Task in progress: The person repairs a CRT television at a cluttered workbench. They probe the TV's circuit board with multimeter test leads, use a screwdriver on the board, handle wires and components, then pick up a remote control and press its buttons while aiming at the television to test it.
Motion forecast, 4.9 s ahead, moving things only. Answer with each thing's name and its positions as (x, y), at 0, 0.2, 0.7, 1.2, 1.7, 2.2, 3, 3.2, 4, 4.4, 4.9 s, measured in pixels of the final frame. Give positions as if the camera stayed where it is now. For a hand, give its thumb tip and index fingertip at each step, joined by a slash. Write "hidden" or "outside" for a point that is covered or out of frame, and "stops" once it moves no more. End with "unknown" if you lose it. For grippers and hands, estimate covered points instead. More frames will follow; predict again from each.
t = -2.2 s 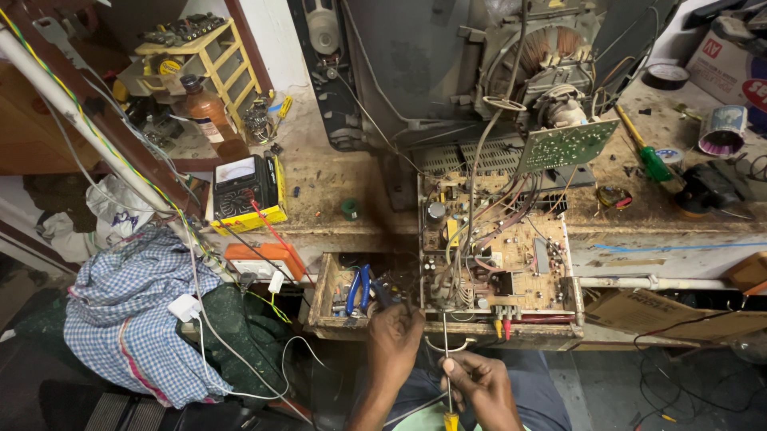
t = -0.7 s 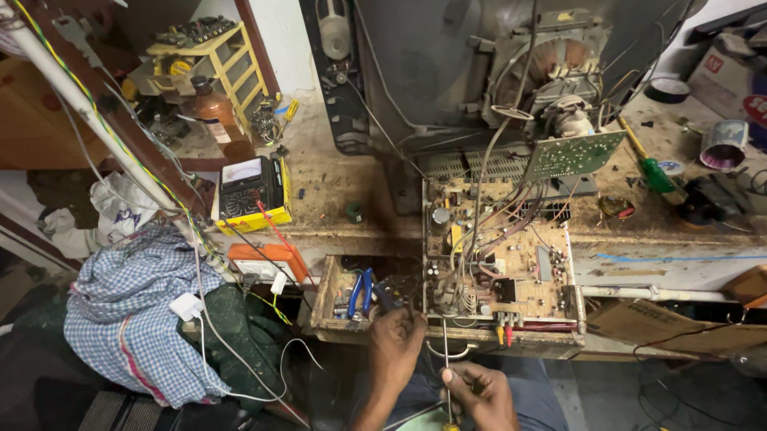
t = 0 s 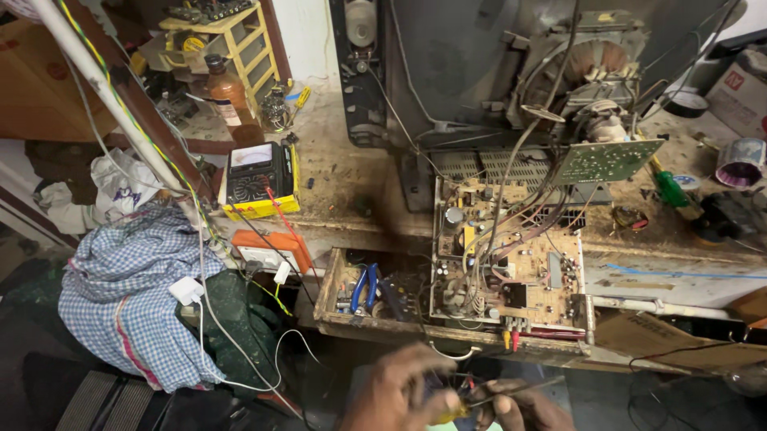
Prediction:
yellow-handled screwdriver: (473, 403) (465, 401) (352, 375) (357, 309) (364, 272) (362, 276) (357, 283) stops
AV cable with red and yellow plugs: (511, 340) (511, 340) (511, 340) (511, 340) (511, 340) (511, 340) (512, 340) (511, 339) (513, 347) (511, 350) (527, 375)
left hand: (448, 396)/(444, 372) (449, 427)/(450, 415) (360, 359)/(350, 333) (363, 324)/(355, 301) (376, 282)/(371, 271) (372, 298)/(370, 287) (513, 347)/(506, 333) (510, 350)/(503, 328) (514, 346)/(505, 333) (514, 353)/(504, 330) (460, 395)/(462, 376)
right hand: (503, 401)/(495, 390) (478, 396)/(472, 385) (466, 427)/(464, 414) (470, 427)/(467, 422) (481, 418)/(479, 414) (533, 383)/(535, 372) (518, 353)/(523, 336) (516, 353)/(518, 338) (523, 364)/(527, 347) (519, 356)/(521, 337) (534, 397)/(533, 392)

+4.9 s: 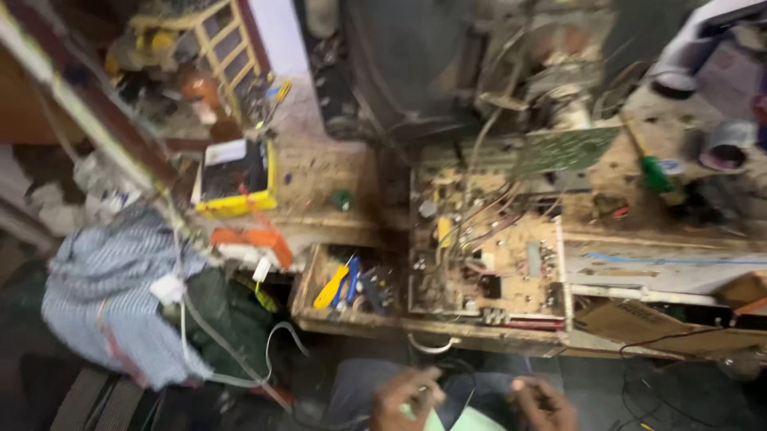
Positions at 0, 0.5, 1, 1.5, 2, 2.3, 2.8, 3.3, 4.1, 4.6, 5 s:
AV cable with red and yellow plugs: (505, 363) (521, 385) (535, 407) stops
black power plug with cord: (231, 265) (231, 265) (227, 280) (326, 305) (382, 288) (389, 290) (392, 300) (393, 311) stops
left hand: (436, 385)/(437, 366) (216, 298)/(204, 286) (226, 287)/(222, 275) (336, 312)/(323, 295) (387, 301)/(382, 280) (390, 303)/(389, 286) (399, 311)/(401, 284) (407, 318)/(405, 293) (411, 320)/(409, 292) stops
right hand: (518, 385)/(517, 380) (540, 399)/(549, 391) (547, 378)/(547, 370) (561, 222)/(559, 216) (521, 179)/(515, 169) (527, 159)/(517, 150) (479, 166)/(481, 159) (456, 177)/(458, 170) (459, 184)/(461, 175) stops

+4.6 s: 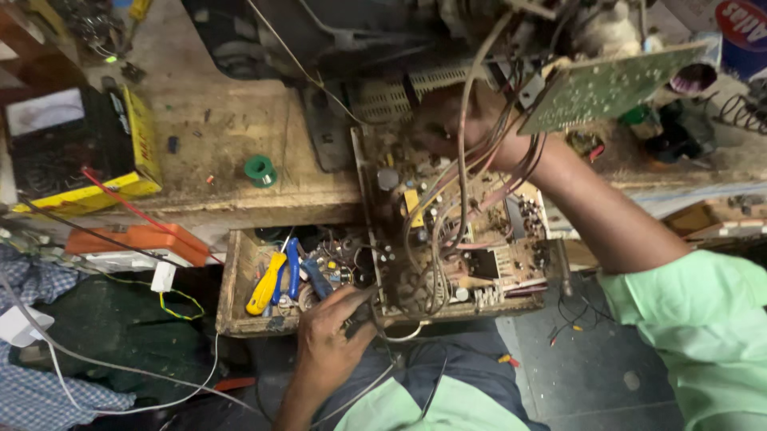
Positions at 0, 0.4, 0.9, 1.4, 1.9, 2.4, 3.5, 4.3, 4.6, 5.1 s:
TV main circuit board: (453, 218) (453, 218) (453, 218) (453, 218) (453, 218) (453, 218) (465, 224) (482, 222) (481, 230) (479, 218)
black power plug with cord: (357, 315) (355, 318) (350, 314) (353, 318) (353, 319) (354, 318) (356, 323) (377, 325) (371, 333) (376, 318)
left hand: (375, 321)/(371, 288) (378, 325)/(372, 292) (377, 320)/(363, 289) (381, 323)/(371, 293) (383, 324)/(373, 296) (383, 324)/(371, 294) (386, 326)/(378, 295) (409, 328)/(401, 296) (406, 335)/(397, 309) (405, 323)/(397, 297)
right hand: (420, 141)/(418, 119) (419, 139)/(417, 123) (497, 159)/(501, 143) (468, 159)/(469, 140) (494, 143)/(492, 130) (471, 156)/(485, 154) (519, 228)/(533, 212) (557, 211)/(558, 198) (561, 215)/(557, 202) (555, 194)/(556, 180)

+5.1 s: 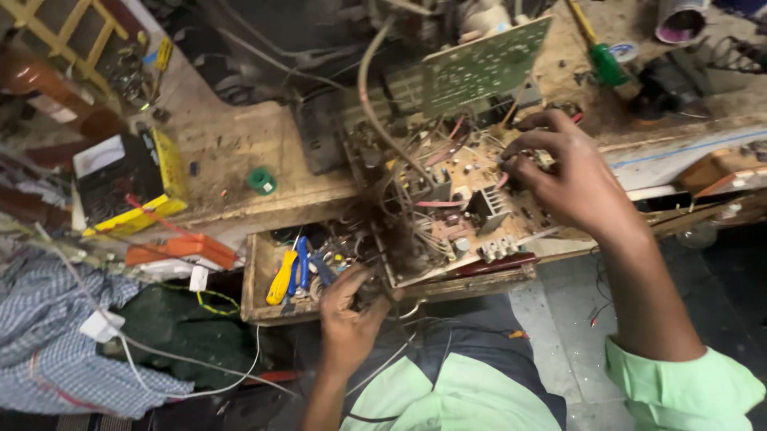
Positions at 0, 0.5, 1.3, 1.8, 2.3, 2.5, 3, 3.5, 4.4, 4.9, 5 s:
TV main circuit board: (449, 195) (448, 184) (431, 176) (448, 159) (436, 126) (437, 128) (444, 129) (442, 121) stops
black power plug with cord: (366, 293) (359, 270) (350, 256) (360, 246) (346, 209) (347, 209) (334, 268) (294, 213) (291, 106) (297, 109) (297, 109)
left hand: (392, 296)/(382, 274) (375, 274)/(363, 250) (366, 255)/(356, 240) (381, 243)/(375, 230) (370, 201)/(359, 188) (373, 203)/(361, 194) (360, 246)/(357, 241) (308, 206)/(306, 214) (301, 105)/(294, 101) (301, 122)/(300, 110) (300, 121)/(296, 106)
right hand: (511, 163)/(515, 151) (526, 147)/(542, 110) (537, 151)/(527, 143) (546, 137)/(535, 130) (527, 88)/(522, 108) (531, 94)/(529, 119) (551, 102)/(533, 103) (547, 103)/(536, 104) (542, 102)/(531, 106) (543, 109)/(533, 108) (544, 109)/(532, 109)

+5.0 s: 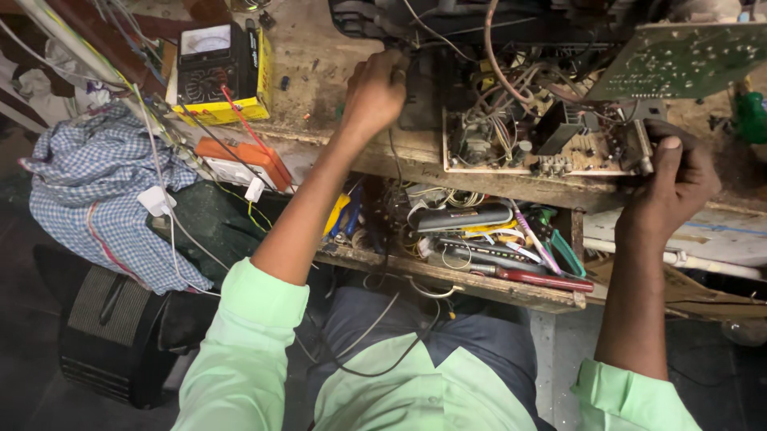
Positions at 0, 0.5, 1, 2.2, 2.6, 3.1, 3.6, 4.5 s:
left hand: (397, 71)/(398, 55) (405, 92)/(403, 58) (381, 105)/(383, 88) (372, 115)/(380, 98) (403, 100)/(407, 76) (396, 102)/(403, 79) (350, 125)/(333, 97) (219, 177)/(198, 149)
right hand: (670, 142)/(653, 138) (708, 170)/(693, 154) (425, 238)/(423, 230) (387, 153)/(390, 118) (403, 157)/(399, 115) (412, 177)/(395, 143) (417, 205)/(399, 163) (415, 240)/(409, 214)

